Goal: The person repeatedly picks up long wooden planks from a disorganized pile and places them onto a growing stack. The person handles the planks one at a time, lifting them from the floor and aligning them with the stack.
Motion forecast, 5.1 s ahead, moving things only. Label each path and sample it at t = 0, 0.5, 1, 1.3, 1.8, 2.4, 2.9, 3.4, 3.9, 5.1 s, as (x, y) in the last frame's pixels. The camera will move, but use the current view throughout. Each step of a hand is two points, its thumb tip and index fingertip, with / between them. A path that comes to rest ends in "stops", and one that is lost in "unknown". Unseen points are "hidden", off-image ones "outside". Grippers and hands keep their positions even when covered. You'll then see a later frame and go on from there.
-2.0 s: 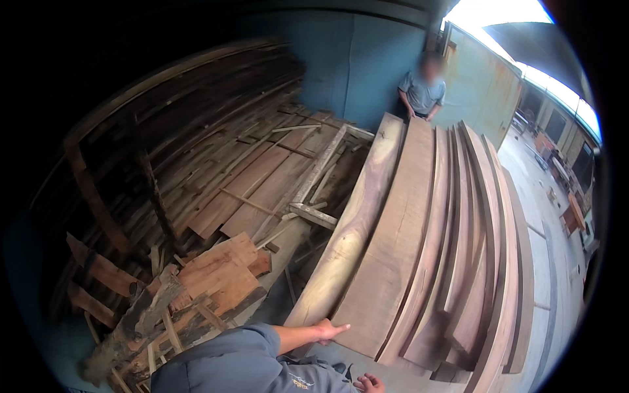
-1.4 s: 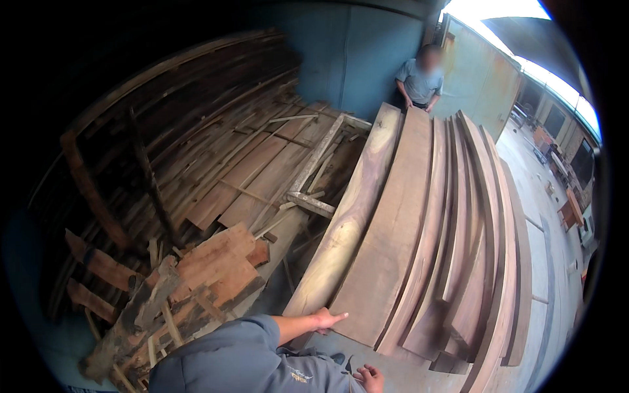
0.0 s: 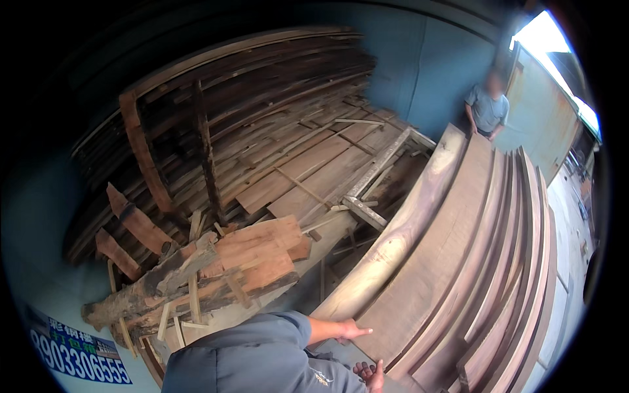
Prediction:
left hand: (372, 331)/(350, 334) (369, 334)/(348, 330) (358, 336)/(346, 328) (355, 337)/(345, 329) (258, 204)/(247, 199) (225, 189)/(205, 171) (218, 182)/(199, 161) (218, 111)/(209, 101) (344, 318)/(334, 308) (431, 386)/(425, 384)
right hand: (379, 361)/(368, 364) (387, 357)/(372, 357) (387, 356)/(374, 355) (387, 356)/(374, 355) (388, 354)/(375, 351) (392, 354)/(380, 351) (390, 352)/(375, 352) (381, 354)/(372, 353) (381, 354)/(367, 352) outside

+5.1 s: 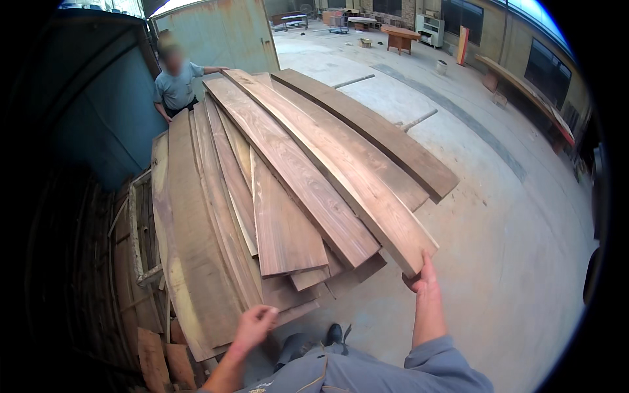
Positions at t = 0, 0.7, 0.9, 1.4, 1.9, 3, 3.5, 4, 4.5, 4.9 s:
light pink plank with pale edges: (339, 162) (373, 143) (383, 141) (382, 137) (380, 137) (375, 138) (393, 124) (393, 126) (391, 131) (390, 131)
pinkish brown grained plank: (290, 167) (312, 161) (312, 159) (314, 156) (309, 158) (304, 156) (308, 155) (308, 157) (307, 152) (305, 150)
left hand: (274, 312)/(275, 313) (351, 255)/(350, 255) (343, 255)/(344, 256) (343, 256)/(343, 261) (339, 260)/(337, 266) (338, 254)/(335, 261) (343, 254)/(338, 262) (341, 256)/(337, 265) stops
right hand: (424, 249)/(414, 254) (440, 232)/(430, 235) (447, 221)/(439, 226) (445, 217)/(436, 225) (449, 213)/(436, 218) (444, 216)/(432, 224) (460, 197)/(451, 204) (452, 199)/(445, 206) (445, 208)/(436, 215) (443, 208)/(436, 216)

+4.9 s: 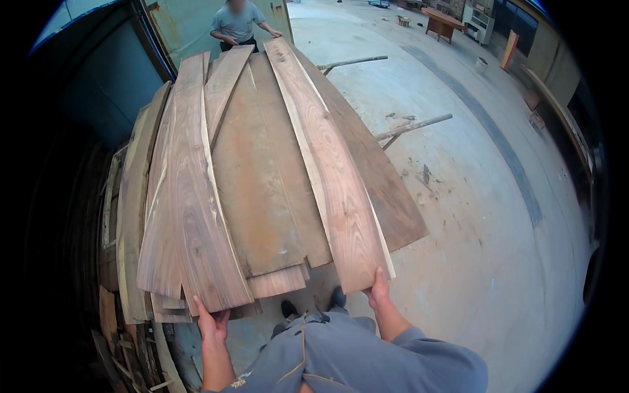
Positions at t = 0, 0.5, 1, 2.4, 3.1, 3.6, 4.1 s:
light pink plank with pale edges: (329, 152) (322, 159) (304, 165) (296, 145) hidden hidden hidden
pinkish brown grained plank: (192, 177) (194, 182) (199, 192) (268, 167) (318, 159) (344, 152) (351, 154)
smooth pinkish tan plank: (162, 206) (162, 206) (162, 206) (162, 206) (216, 179) (300, 154) (300, 154)
left hand: (194, 298)/(209, 298) (195, 299)/(211, 298) (197, 301)/(213, 300) (274, 293)/(269, 291) (189, 279)/(177, 290) (323, 283)/(309, 272) (329, 274)/(320, 262)
right hand: (381, 268)/(375, 270) (387, 267)/(377, 270) (367, 275)/(357, 278) (348, 265)/(348, 272) (401, 263)/(396, 276) (418, 252)/(412, 262) (421, 253)/(420, 262)

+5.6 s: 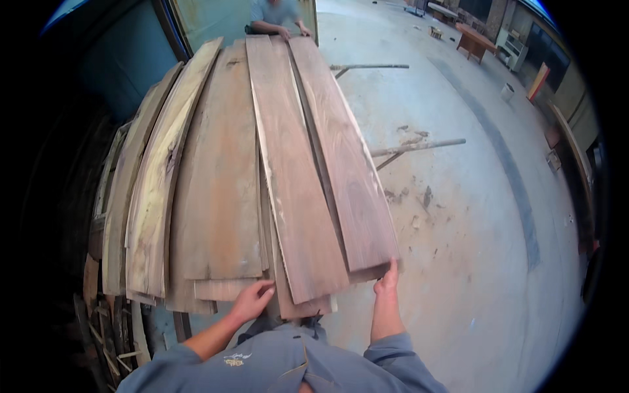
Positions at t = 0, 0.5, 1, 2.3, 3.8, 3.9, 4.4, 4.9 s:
pinkish brown grained plank: (346, 152) (341, 137) stops
smooth pinkish tan plank: (292, 167) (291, 169) (285, 169) (244, 166) hidden hidden hidden hidden
yellow plank with dark knot: (164, 162) (164, 162) (164, 162) (173, 178) (292, 172) (290, 156) stops
left hand: (269, 294)/(269, 286) (295, 271)/(279, 254) (285, 289)/(283, 272) (146, 275)/(142, 276) (275, 313)/(276, 310) (260, 315)/(265, 313) (155, 305)/(159, 302) (140, 287)/(135, 286)
right hand: (395, 262)/(389, 260) (327, 281)/(349, 266) (312, 293)/(334, 276) (171, 284)/(181, 288) (344, 318)/(342, 314) (342, 326)/(346, 322) (221, 301)/(230, 291) (157, 291)/(167, 284)

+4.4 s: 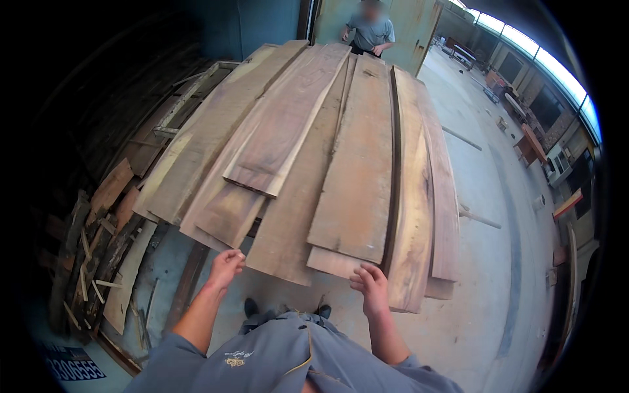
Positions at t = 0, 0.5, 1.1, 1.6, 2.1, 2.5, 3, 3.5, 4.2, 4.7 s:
wide dull brown plank: (216, 133) (216, 133) (216, 133) (216, 133) (216, 133) (221, 139) (212, 127) (262, 137) (370, 165) (369, 152)
brown plank with yellow and purple end: (236, 206) (236, 206) (236, 206) (275, 218) (283, 225) stops
short purple plank with cream edges: (290, 118) (290, 118) (287, 121) (306, 121) (312, 120) stops
left hand: (243, 253)/(243, 251) (209, 223)/(197, 219) (215, 210)/(204, 212) (251, 233)/(237, 230) (172, 216)/(169, 219) (163, 207)/(177, 215) (149, 201)/(165, 213) (204, 217)/(221, 233) (347, 269)/(347, 281) (273, 229)/(272, 227)
right hand: (362, 270)/(362, 264) (267, 239)/(272, 236) (300, 244)/(302, 240) (299, 247)/(302, 242) (250, 233)/(254, 232) (180, 232)/(184, 238) (162, 205)/(168, 221) (239, 232)/(238, 238) (380, 279)/(371, 277) (379, 290)/(383, 288)

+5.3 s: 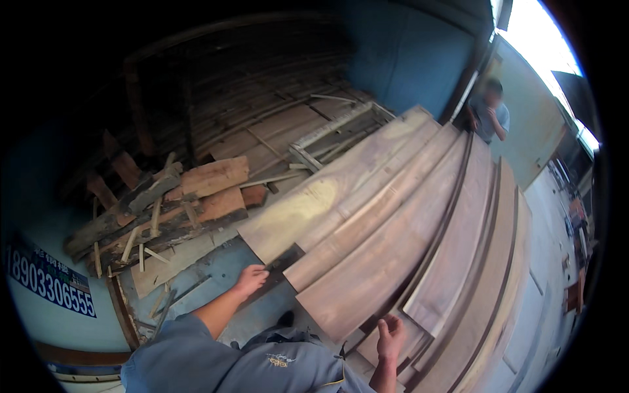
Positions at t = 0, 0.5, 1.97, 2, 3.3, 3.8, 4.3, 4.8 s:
left hand: (266, 276)/(263, 271) (185, 341)/(185, 340) (174, 244)/(176, 246) (175, 247)/(177, 249) (181, 276)/(183, 281) (183, 280)/(185, 285) (182, 280)/(182, 284) (185, 280)/(187, 281)
right hand: (382, 321)/(387, 317) (353, 307)/(359, 301) (277, 223)/(289, 218) (279, 225)/(290, 221) (279, 248)/(287, 243) (283, 249)/(288, 243) stops

